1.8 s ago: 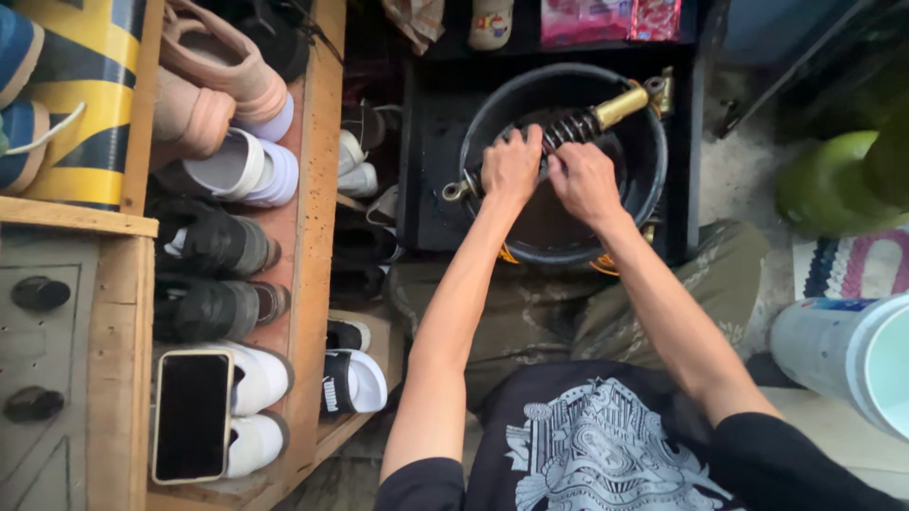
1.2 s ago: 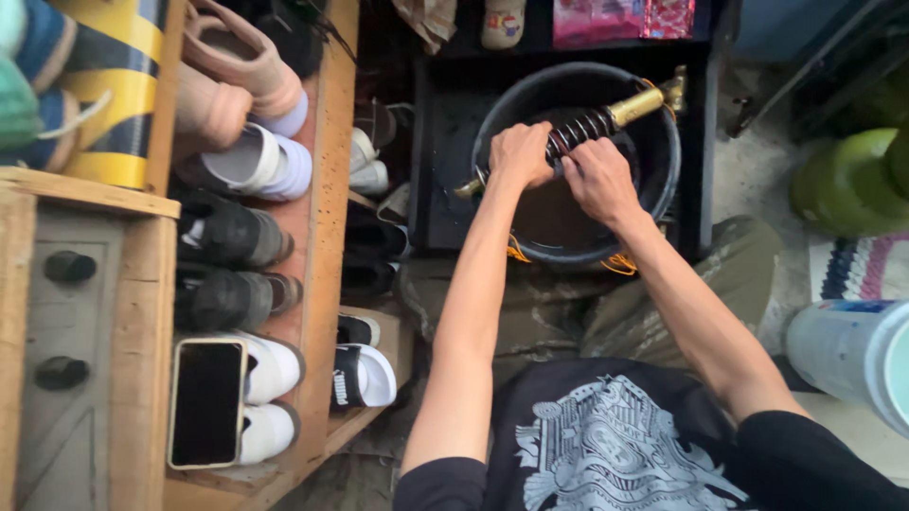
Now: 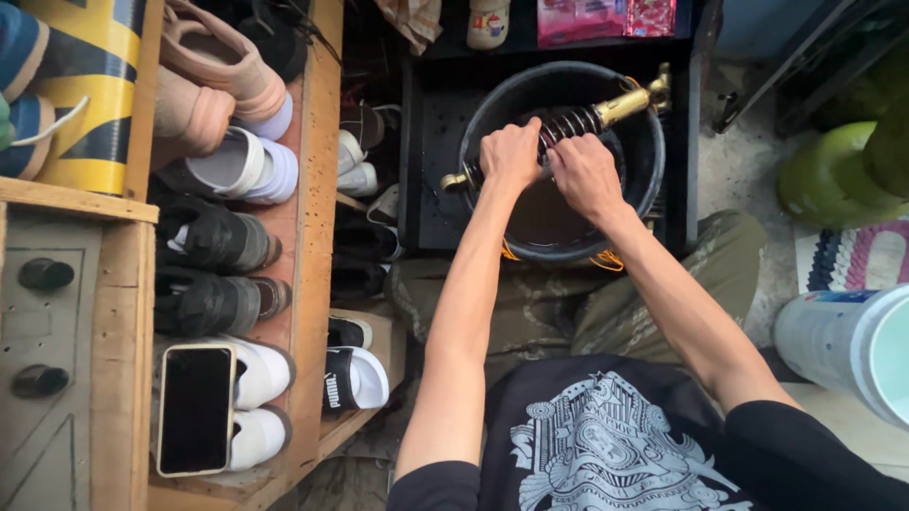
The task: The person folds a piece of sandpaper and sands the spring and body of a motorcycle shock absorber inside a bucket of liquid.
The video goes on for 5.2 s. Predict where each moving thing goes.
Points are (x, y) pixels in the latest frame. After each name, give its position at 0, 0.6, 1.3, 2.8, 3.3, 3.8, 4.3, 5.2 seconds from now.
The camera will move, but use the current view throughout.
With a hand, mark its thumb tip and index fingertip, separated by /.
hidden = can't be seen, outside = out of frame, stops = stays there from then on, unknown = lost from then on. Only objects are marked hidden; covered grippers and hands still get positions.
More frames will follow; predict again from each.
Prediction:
left hand: (534, 157)/(532, 130) (537, 161)/(532, 143) (531, 144)/(534, 123) (544, 165)/(528, 124) (549, 158)/(533, 124) (546, 130)/(547, 107) (533, 113)/(533, 105) (539, 111)/(530, 95)
right hand: (550, 152)/(560, 158) (551, 155)/(561, 157) (554, 147)/(565, 152) (568, 156)/(571, 160) (555, 123)/(561, 115) (553, 122)/(553, 115) (554, 139)/(562, 143) (556, 155)/(564, 158)

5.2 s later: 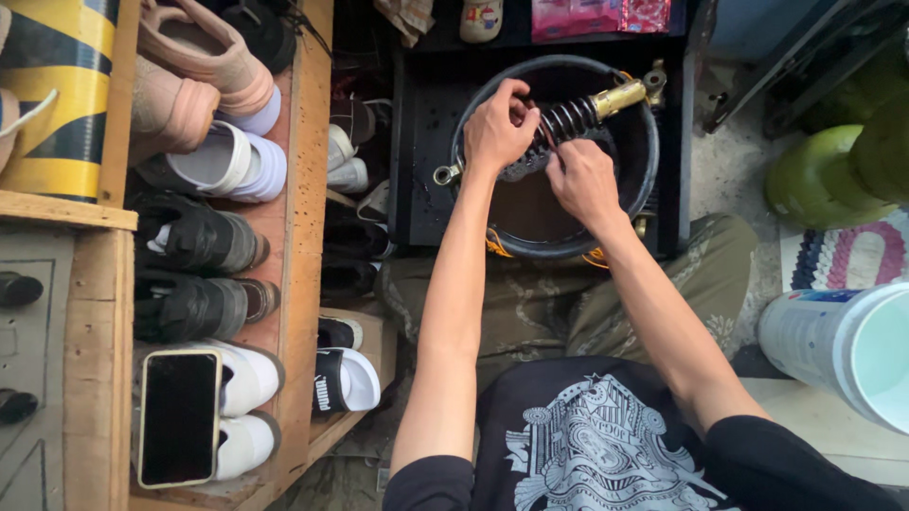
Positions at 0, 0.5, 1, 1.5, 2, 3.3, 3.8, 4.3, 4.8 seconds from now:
folded dark red sandpaper: (543, 128) (542, 124) (540, 116) (555, 146) (571, 138) (530, 137) stops
left hand: (534, 110)/(525, 93) (534, 108)/(514, 97) (528, 167)/(517, 125) (522, 154)/(507, 120) (548, 154)/(514, 121) (534, 176)/(507, 145) (535, 172)/(509, 152) (534, 175)/(505, 155) (529, 172)/(507, 145)
right hand: (551, 156)/(560, 158) (554, 152)/(563, 157) (552, 144)/(563, 150) (567, 177)/(576, 179) (593, 155)/(592, 135) (543, 147)/(541, 134) (530, 137)/(523, 123) (534, 148)/(524, 131) (538, 160)/(533, 145)

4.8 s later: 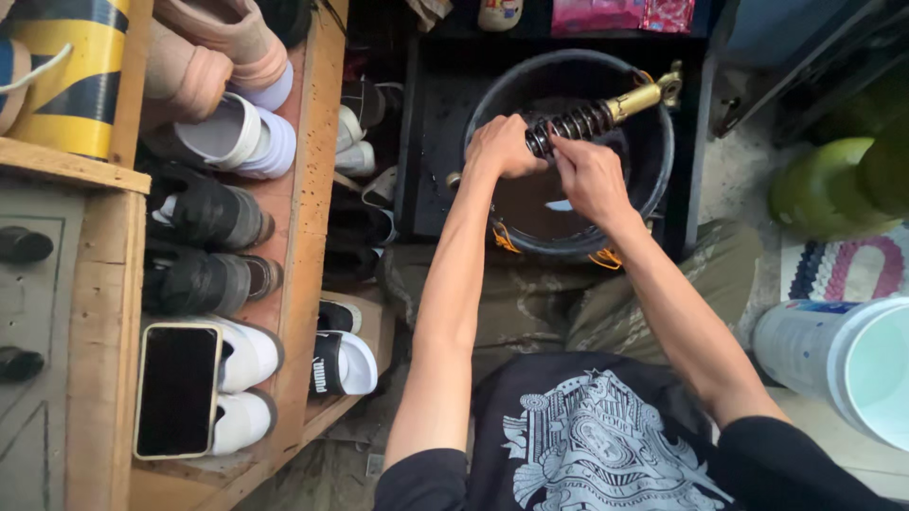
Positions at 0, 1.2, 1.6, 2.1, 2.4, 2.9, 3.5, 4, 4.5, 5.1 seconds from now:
folded dark red sandpaper: (552, 132) (579, 150) (579, 135) (570, 136) (574, 129) (565, 131) hidden hidden hidden hidden
left hand: (543, 165)/(522, 137) (547, 166)/(523, 135) (558, 145)/(526, 141) (551, 169)/(529, 144) (547, 172)/(530, 148) stops
right hand: (555, 153)/(550, 137) (593, 160)/(583, 156) (583, 142)/(583, 138) (566, 138)/(590, 152) (563, 132)/(593, 148) (563, 139)/(586, 146) (559, 141)/(584, 146) (547, 121)/(568, 130) (559, 148)/(584, 152) (566, 122)/(583, 136)

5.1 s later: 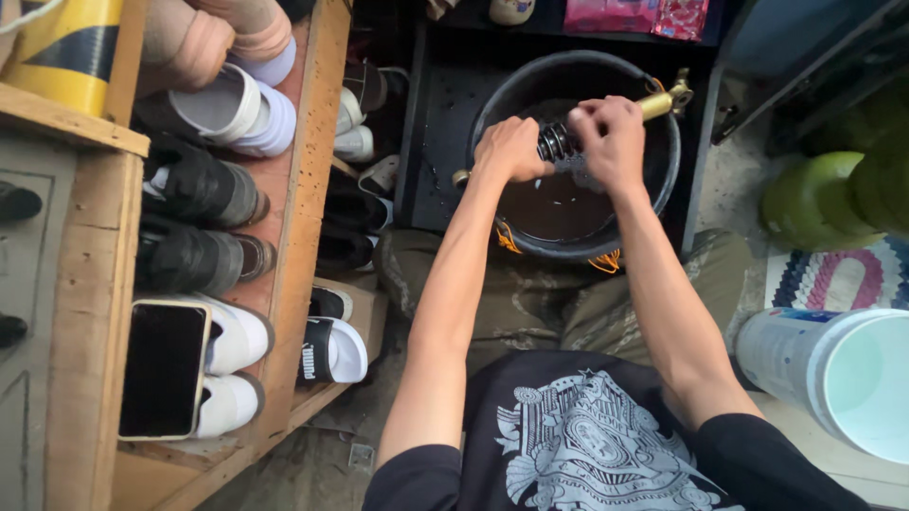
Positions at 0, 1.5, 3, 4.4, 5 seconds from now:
right hand: (574, 118)/(590, 133) (563, 138)/(585, 149) (557, 124)/(575, 129) (577, 165)/(590, 171) (570, 127)/(592, 141)

